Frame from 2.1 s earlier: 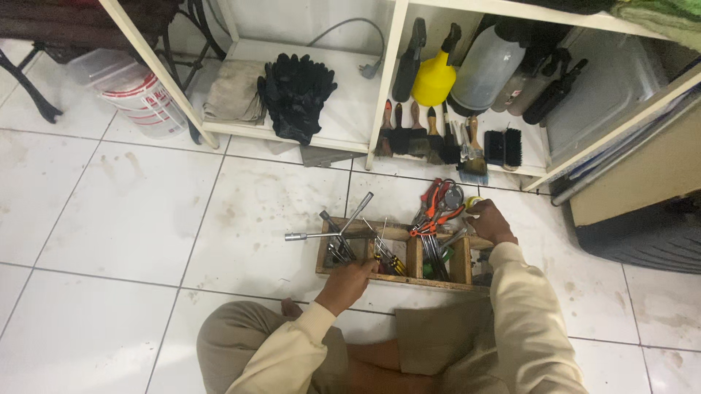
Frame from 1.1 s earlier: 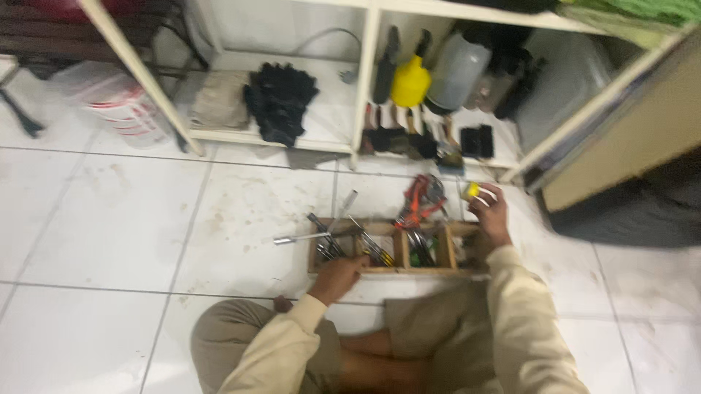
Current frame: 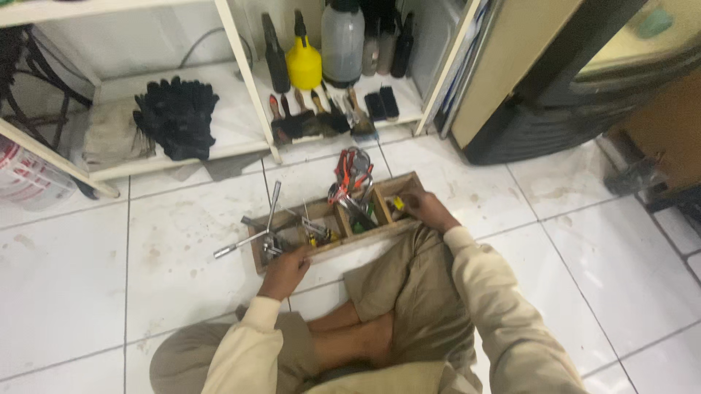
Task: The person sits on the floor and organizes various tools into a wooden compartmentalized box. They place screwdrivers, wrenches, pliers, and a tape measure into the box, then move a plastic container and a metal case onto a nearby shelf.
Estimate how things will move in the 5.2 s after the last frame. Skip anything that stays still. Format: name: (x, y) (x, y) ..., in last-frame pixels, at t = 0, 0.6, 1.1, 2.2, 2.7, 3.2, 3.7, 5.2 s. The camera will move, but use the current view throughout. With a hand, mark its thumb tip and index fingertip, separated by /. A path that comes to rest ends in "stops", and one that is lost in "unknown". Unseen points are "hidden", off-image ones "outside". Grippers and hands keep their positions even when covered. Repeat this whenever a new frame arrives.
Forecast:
left hand: (306, 260)/(310, 249) (310, 249)/(313, 247) (310, 255)/(315, 253) (290, 172)/(247, 119) (307, 204)/(291, 162) (314, 242)/(311, 212) (315, 244)/(310, 220) (336, 192)/(337, 183)
right hand: (404, 205)/(402, 195) (396, 188)/(391, 179) (368, 123)/(362, 74) (355, 92)/outside (355, 137)/(348, 67) (367, 175)/(352, 134) (353, 196)/(341, 167) (371, 122)/(365, 115)

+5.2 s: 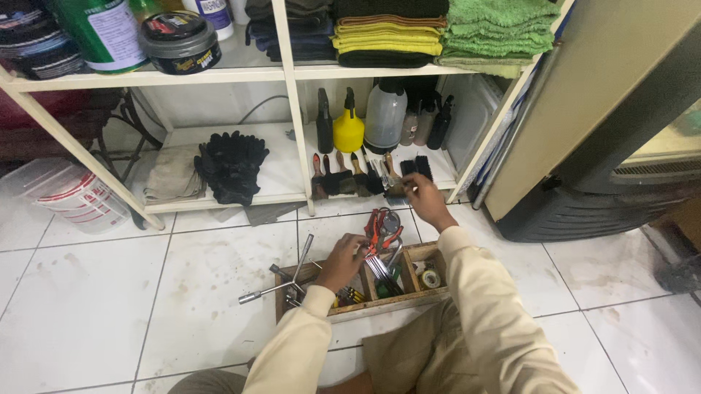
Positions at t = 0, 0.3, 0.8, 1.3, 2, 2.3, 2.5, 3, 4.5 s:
orange-handled pliers: (382, 231) (382, 231) (382, 231) (382, 231) (382, 231) (380, 233) (379, 233) (378, 229) (406, 194)
left hand: (366, 250)/(368, 242) (371, 260)/(375, 241) (369, 255)/(370, 243) (370, 257)/(371, 248) (371, 263)/(367, 249) (380, 251)/(370, 232) (375, 264)/(367, 252) (374, 260)/(360, 254) (369, 260)/(358, 256)
right hand: (407, 187)/(401, 180) (404, 206)/(407, 187) (423, 194)/(424, 189) (424, 192)/(437, 190) (387, 252)/(382, 240) (400, 241)/(394, 232) (396, 239)/(387, 233) (390, 231)/(384, 223) (409, 202)/(405, 198)

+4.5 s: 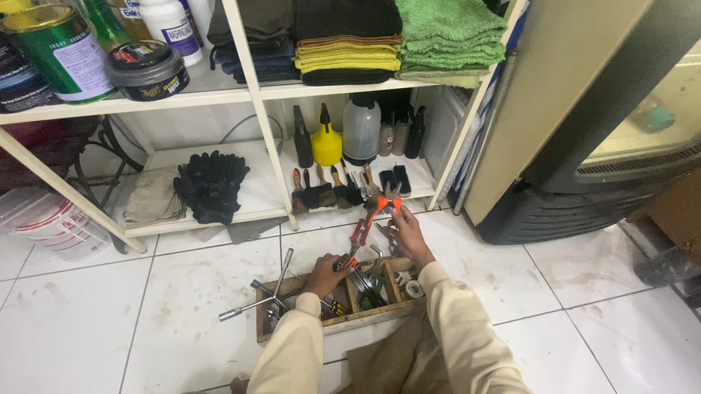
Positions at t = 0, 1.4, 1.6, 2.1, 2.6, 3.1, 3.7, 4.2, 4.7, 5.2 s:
orange-handled pliers: (388, 201) (417, 243) (418, 244) (427, 246) (413, 256) (405, 276) (404, 280) stops
left hand: (356, 269)/(345, 265) (410, 250)/(405, 245) (414, 253)/(410, 248) (402, 254)/(403, 244) (385, 297)/(388, 294) (388, 300)/(387, 302) (387, 301)/(385, 305) (387, 302)/(386, 305) (391, 311)/(388, 303) (390, 311)/(386, 306)
right hand: (391, 209)/(388, 205) (418, 251)/(412, 257) (420, 254)/(413, 258) (428, 251)/(425, 251) (407, 262)/(415, 251) (404, 276)/(403, 262) (404, 281)/(403, 269) (408, 277)/(406, 269) (413, 260)/(408, 256) (402, 234)/(400, 233)

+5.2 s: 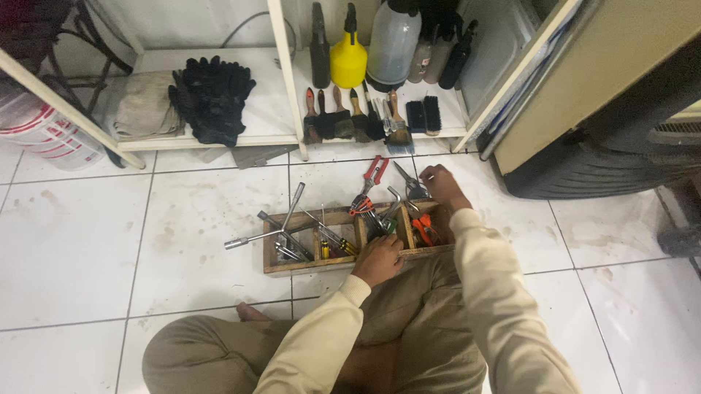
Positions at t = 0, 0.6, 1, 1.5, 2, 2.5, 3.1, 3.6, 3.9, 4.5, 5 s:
small round gray disc with shank: (416, 190) (419, 186) (420, 183) (415, 169) (433, 189) (435, 215) (436, 218) hidden hidden hidden hidden
left hand: (403, 257)/(399, 251) (406, 257)/(402, 249) (406, 257)/(403, 250) (404, 258)/(400, 252) (404, 257)/(400, 252) (401, 258)/(396, 256) (400, 257)/(397, 255) (400, 257)/(396, 254) (400, 256)/(396, 255) (403, 256)/(399, 252) (397, 242)/(398, 230)
right hand: (424, 176)/(422, 175) (417, 189)/(424, 178) (418, 182)/(419, 175) (424, 166)/(423, 164) (441, 190)/(449, 189) (438, 206)/(439, 204) (433, 213)/(430, 211) (437, 199)/(432, 192) (416, 193)/(419, 189) (409, 197)/(415, 175) (415, 176)/(414, 173)

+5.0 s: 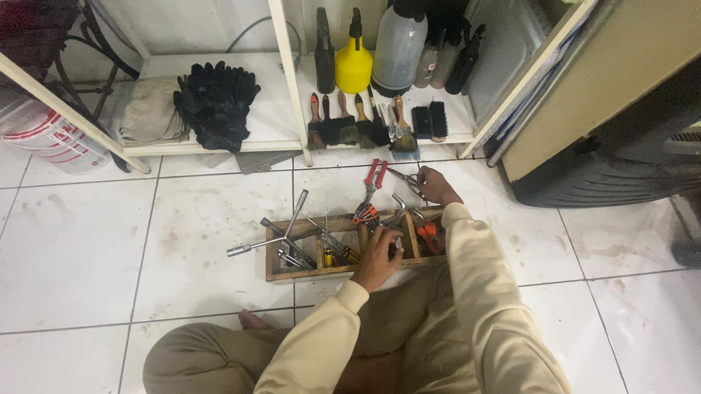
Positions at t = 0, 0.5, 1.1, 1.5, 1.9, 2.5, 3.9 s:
dark metal shears: (411, 181) (419, 183) (437, 204) (446, 212) (438, 216) (434, 214) (439, 207)
left hand: (400, 250)/(401, 238) (399, 255)/(401, 249) (398, 256)/(400, 254) (398, 258)/(399, 257) (399, 255)/(399, 258) (396, 262)/(390, 266) (350, 222)/(354, 233)
right hand: (419, 181)/(419, 179) (426, 179)/(424, 175) (450, 206)/(439, 194) (463, 219)/(460, 219) (446, 231)/(449, 221) (434, 229)/(447, 217) (425, 227)/(445, 196)

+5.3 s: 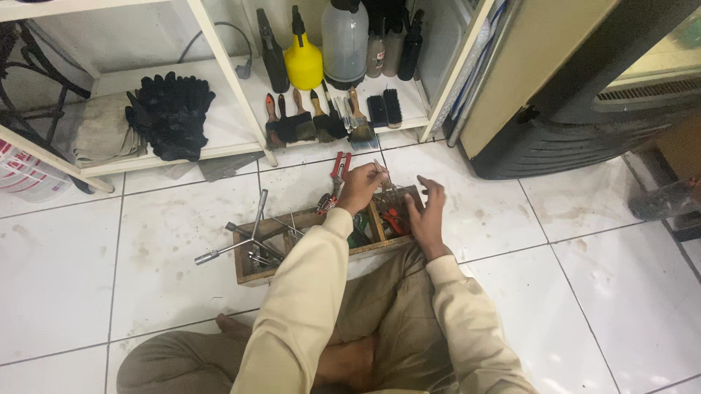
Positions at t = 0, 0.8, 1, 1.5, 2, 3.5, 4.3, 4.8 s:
dark metal shears: (393, 193) (409, 184) (408, 185) (387, 193) (382, 202) hidden (371, 194) (371, 194)
wooden-handled paintbrush: hidden hidden hidden hidden hidden (365, 130) (373, 158) (378, 156)
red, white and blue paintbrush: hidden hidden hidden hidden hidden (369, 121) (366, 143) (368, 139)
left hand: (387, 174)/(387, 173) (399, 200)/(399, 196) (392, 198)/(397, 194) (211, 217)/(248, 213) (326, 192)/(334, 192) (314, 202)/(317, 204) stops
right hand: (408, 195)/(419, 177) (423, 191)/(420, 188) (423, 192)/(418, 188) (406, 196)/(401, 192) (397, 210)/(396, 203) (340, 170)/(338, 168) (366, 151)/(375, 150) (372, 147)/(374, 142)

